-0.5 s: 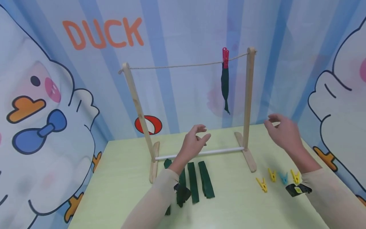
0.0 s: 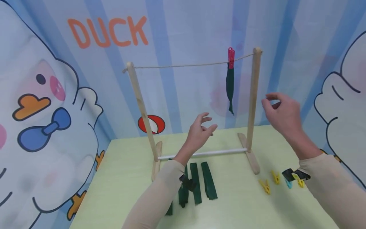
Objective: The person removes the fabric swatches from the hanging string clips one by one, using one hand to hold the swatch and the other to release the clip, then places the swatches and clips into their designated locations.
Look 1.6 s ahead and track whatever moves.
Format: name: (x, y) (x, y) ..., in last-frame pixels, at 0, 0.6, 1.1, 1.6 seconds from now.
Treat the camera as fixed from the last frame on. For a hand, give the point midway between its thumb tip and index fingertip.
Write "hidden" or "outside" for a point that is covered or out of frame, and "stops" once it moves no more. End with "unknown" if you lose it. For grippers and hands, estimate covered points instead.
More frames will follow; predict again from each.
left hand: (210, 118) (212, 111) (216, 106) (219, 102)
right hand: (257, 99) (250, 80) (240, 67) (233, 59)

